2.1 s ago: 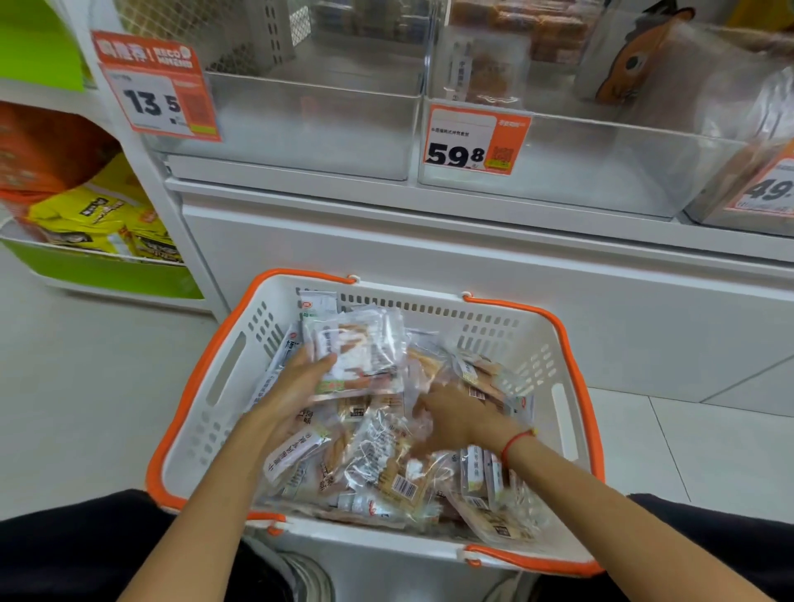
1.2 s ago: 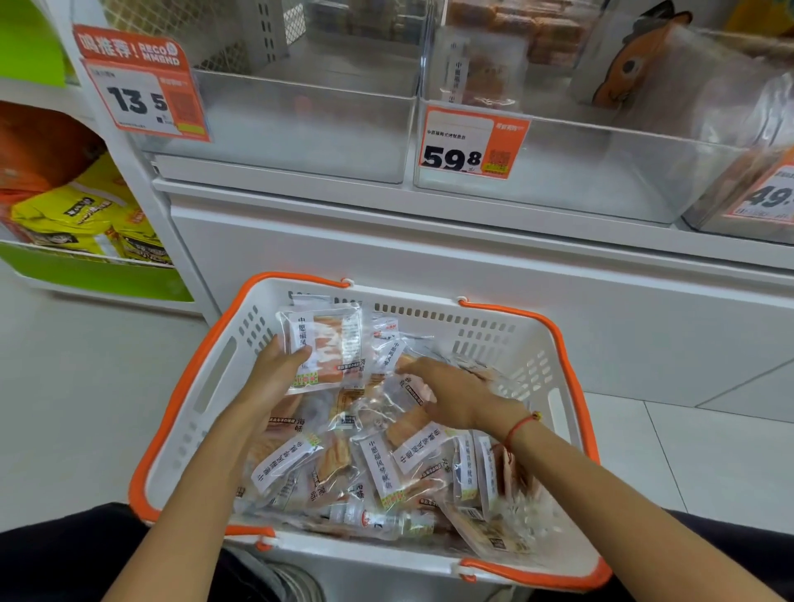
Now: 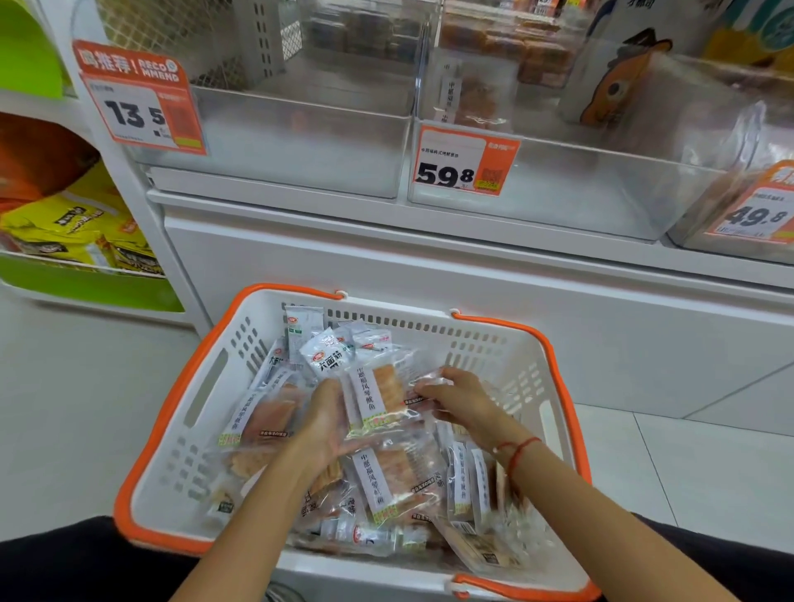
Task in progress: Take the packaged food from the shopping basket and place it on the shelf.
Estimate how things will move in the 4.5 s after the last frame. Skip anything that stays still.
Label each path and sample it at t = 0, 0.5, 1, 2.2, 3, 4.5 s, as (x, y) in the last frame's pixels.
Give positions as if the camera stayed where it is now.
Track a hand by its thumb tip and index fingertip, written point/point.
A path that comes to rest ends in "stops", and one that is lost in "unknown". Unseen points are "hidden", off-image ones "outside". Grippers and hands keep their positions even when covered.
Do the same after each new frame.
clear packets of orange fish snack: (382, 397) (414, 339) (509, 158) (466, 155) (475, 130) (481, 116)
clear fish snack packet with white label: (382, 391) (414, 339) (509, 158) (466, 157) (475, 133) (481, 116)
left hand: (343, 383)/(367, 388) (393, 310)/(396, 318) (468, 155)/(479, 147) (455, 145)/(455, 100) (466, 99)/(462, 55) (421, 271)/(429, 265)
right hand: (418, 388)/(419, 384) (427, 335)/(420, 340) (546, 151)/(554, 119) (481, 148)/(495, 137) (483, 130)/(499, 126) (484, 302)/(467, 299)

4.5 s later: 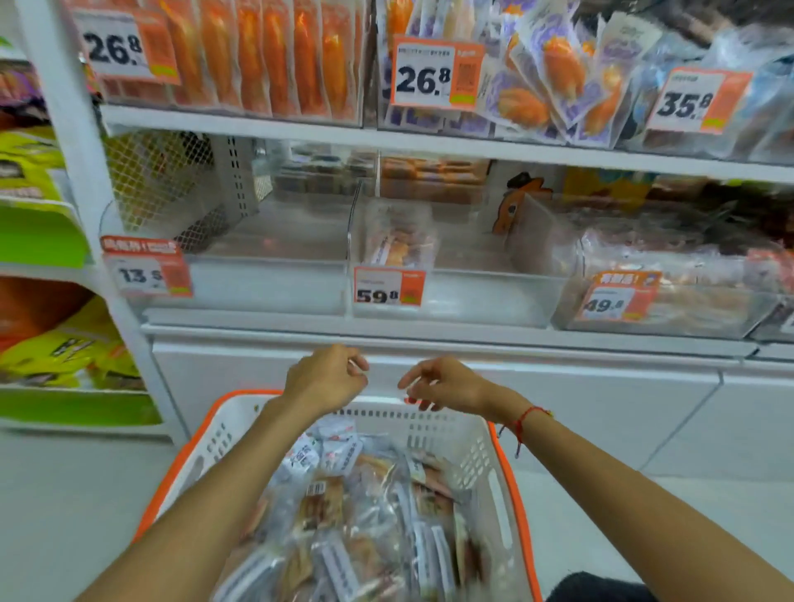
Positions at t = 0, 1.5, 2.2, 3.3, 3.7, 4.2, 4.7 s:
clear packets of orange fish snack: hidden (314, 469) (335, 480) (325, 480) (314, 474) (352, 510) (350, 461)
clear fish snack packet with white label: hidden hidden hidden (418, 468) (397, 451) (359, 506) (350, 461)
left hand: (361, 371)/(369, 365) (303, 462)/(291, 453) (306, 465)/(322, 467) (309, 474)/(313, 469) (298, 469)/(304, 467) (331, 471)/(333, 465) (344, 433)/(354, 434)
right hand: (413, 390)/(402, 388) (353, 483)/(357, 474) (344, 512)/(352, 441) (424, 480)/(421, 479) (412, 423)/(410, 428) (359, 470)/(354, 467) (358, 438)/(350, 441)

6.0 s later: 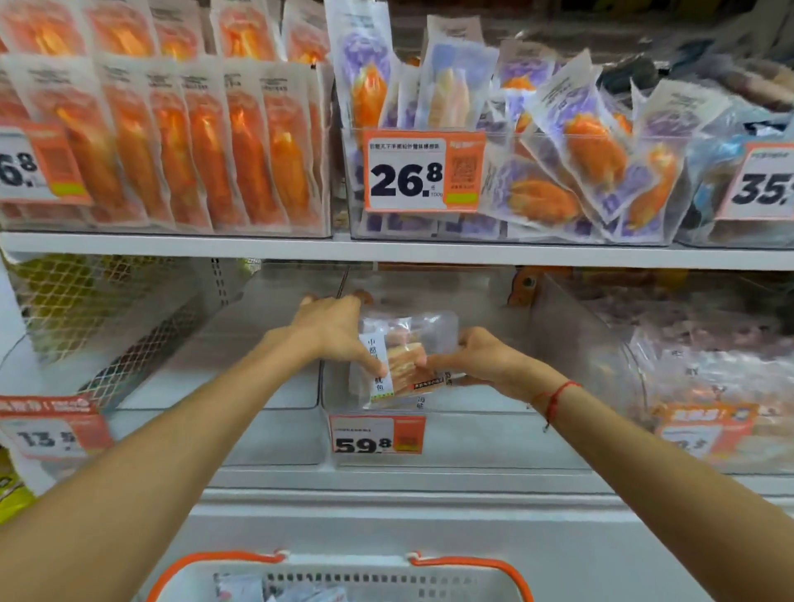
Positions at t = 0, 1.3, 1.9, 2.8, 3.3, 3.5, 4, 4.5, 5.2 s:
clear packets of orange fish snack: (406, 359) (392, 374) (397, 372) (394, 373) (383, 371) stops
clear fish snack packet with white label: (406, 359) (392, 377) (398, 375) (395, 376) (385, 375) (385, 375) (385, 375) hidden hidden
left hand: (395, 371)/(371, 305) (372, 362)/(374, 318) (370, 352)/(376, 326) (349, 352)/(365, 319) (325, 397)/(346, 386) (318, 546)/(333, 524) outside outside outside
right hand: (416, 362)/(420, 358) (403, 382)/(404, 371) (398, 389)/(411, 370) (422, 379)/(446, 359) (433, 415)/(419, 415) (416, 575)/(397, 560) outside outside outside

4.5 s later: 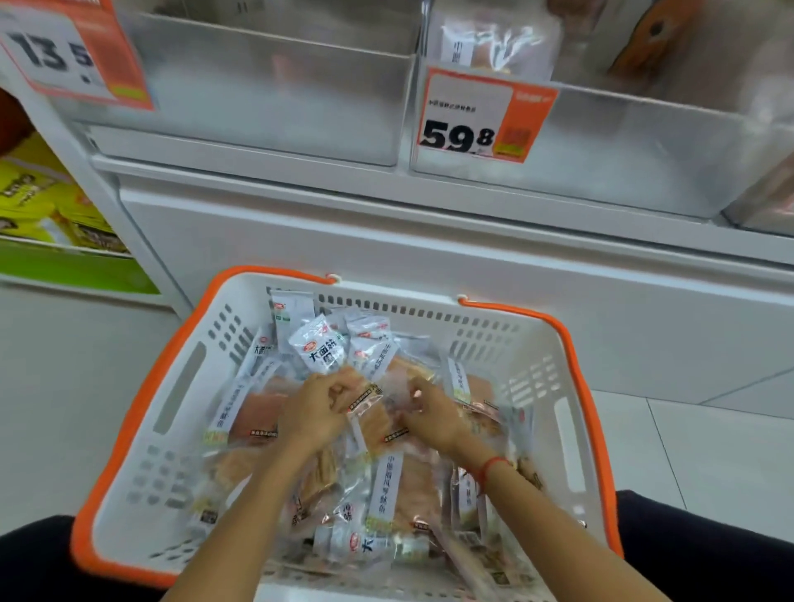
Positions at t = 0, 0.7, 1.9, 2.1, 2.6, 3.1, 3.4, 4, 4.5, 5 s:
clear packets of orange fish snack: (376, 416) (415, 373) (391, 400) (392, 384) (360, 381) (375, 379) (373, 381) (414, 286) outside (547, 20)
left hand: (344, 420)/(360, 382) (387, 376)/(395, 377) (380, 383)/(377, 378) (374, 366)/(360, 354) (330, 374)/(336, 369) (326, 371)/(350, 371) (362, 385)/(343, 373) (384, 293)/(391, 286) outside outside
right hand: (397, 413)/(406, 402) (436, 380)/(429, 358) (401, 383)/(391, 365) (452, 335)/(441, 321) (469, 379)/(464, 400) (412, 412)/(385, 395) (383, 417)/(365, 398) (449, 295)/(437, 292) outside (571, 48)/outside

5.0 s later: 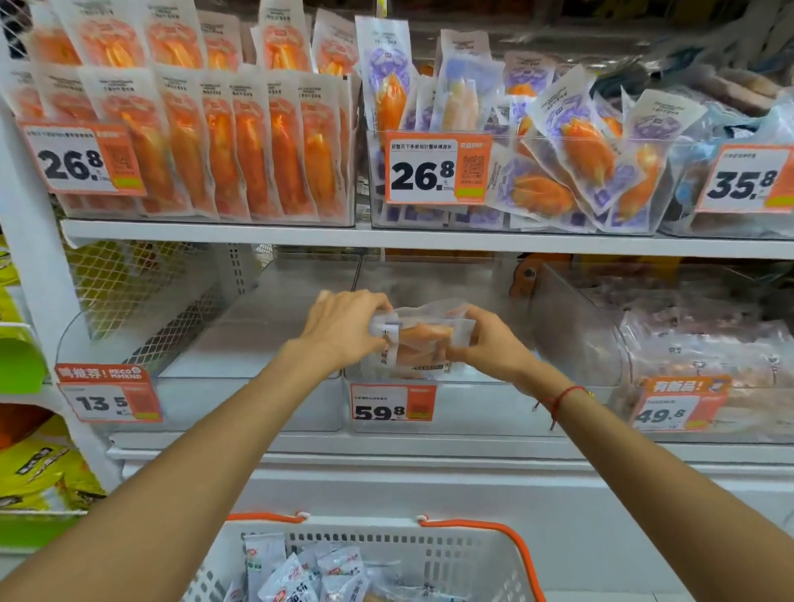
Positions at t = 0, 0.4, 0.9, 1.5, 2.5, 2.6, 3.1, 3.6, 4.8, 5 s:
clear packets of orange fish snack: (419, 341) (411, 353) (409, 351) (399, 353) stops
clear fish snack packet with white label: hidden hidden hidden outside outside outside (403, 590) (430, 596) outside (380, 540)
clear fish snack packet with white label: hidden hidden hidden outside outside outside outside outside outside (362, 598)
left hand: (393, 335)/(392, 305) (374, 357)/(379, 324) (370, 353)/(382, 324) (361, 423)/(376, 396) outside outside outside/(327, 599) outside outside/(347, 550) (370, 545)/(365, 493)
right hand: (439, 353)/(436, 319) (428, 377)/(435, 357) (423, 376)/(427, 361) (452, 421)/(441, 412) outside/(396, 572) outside (410, 600)/(417, 592) outside/(437, 580) (392, 589)/(401, 558) (409, 527)/(406, 517)

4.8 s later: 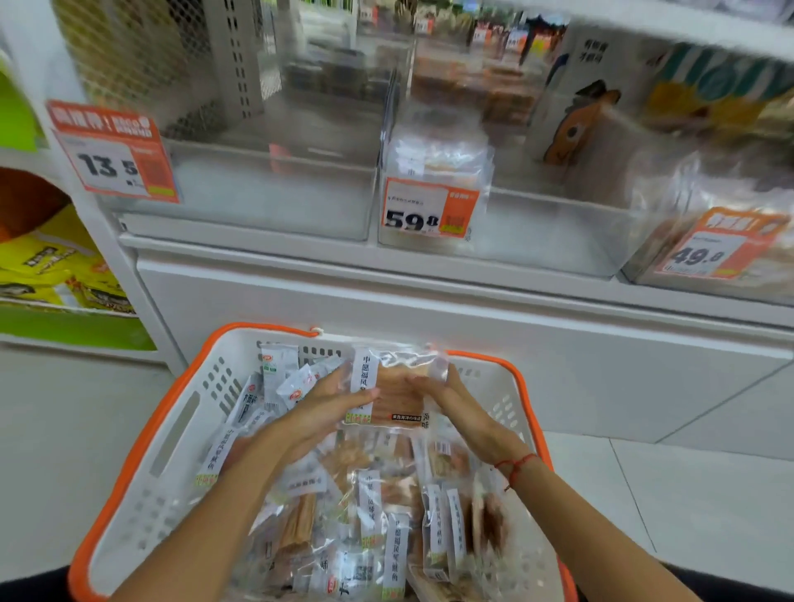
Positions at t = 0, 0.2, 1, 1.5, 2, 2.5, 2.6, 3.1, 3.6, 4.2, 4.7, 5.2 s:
clear fish snack packet with white label: (395, 387) (410, 323) (452, 162) (446, 163) (445, 173) (440, 181) stops
clear fish snack packet with white label: (392, 392) (413, 323) (464, 146) (456, 146) (454, 156) hidden hidden hidden hidden hidden hidden hidden
clear fish snack packet with white label: hidden hidden hidden hidden hidden (385, 499) (385, 499) (385, 499) (385, 482) (331, 434) (369, 444) (349, 454)
clear packet of reddish fish snack: hidden hidden hidden hidden hidden hidden hidden hidden hidden (373, 494) (388, 452) (354, 448)
left hand: (384, 388)/(362, 357) (399, 327)/(394, 291) (413, 149)/(405, 134) (423, 142)/(434, 137) (410, 142)/(426, 141) (393, 280)/(409, 264) (376, 336)/(393, 322) (354, 463)/(356, 451) (377, 475)/(376, 450) (327, 429)/(319, 416) (351, 418)/(371, 426) (327, 441)/(324, 433)
right hand: (408, 377)/(416, 362) (437, 319)/(434, 312) (482, 175)/(482, 166) (471, 162)/(469, 157) (477, 167)/(473, 163) (449, 305)/(434, 306) (434, 358)/(420, 361) (376, 495)/(376, 459) (394, 460)/(389, 455) (397, 515)/(400, 504) (379, 405)/(375, 398) (443, 459)/(436, 453)

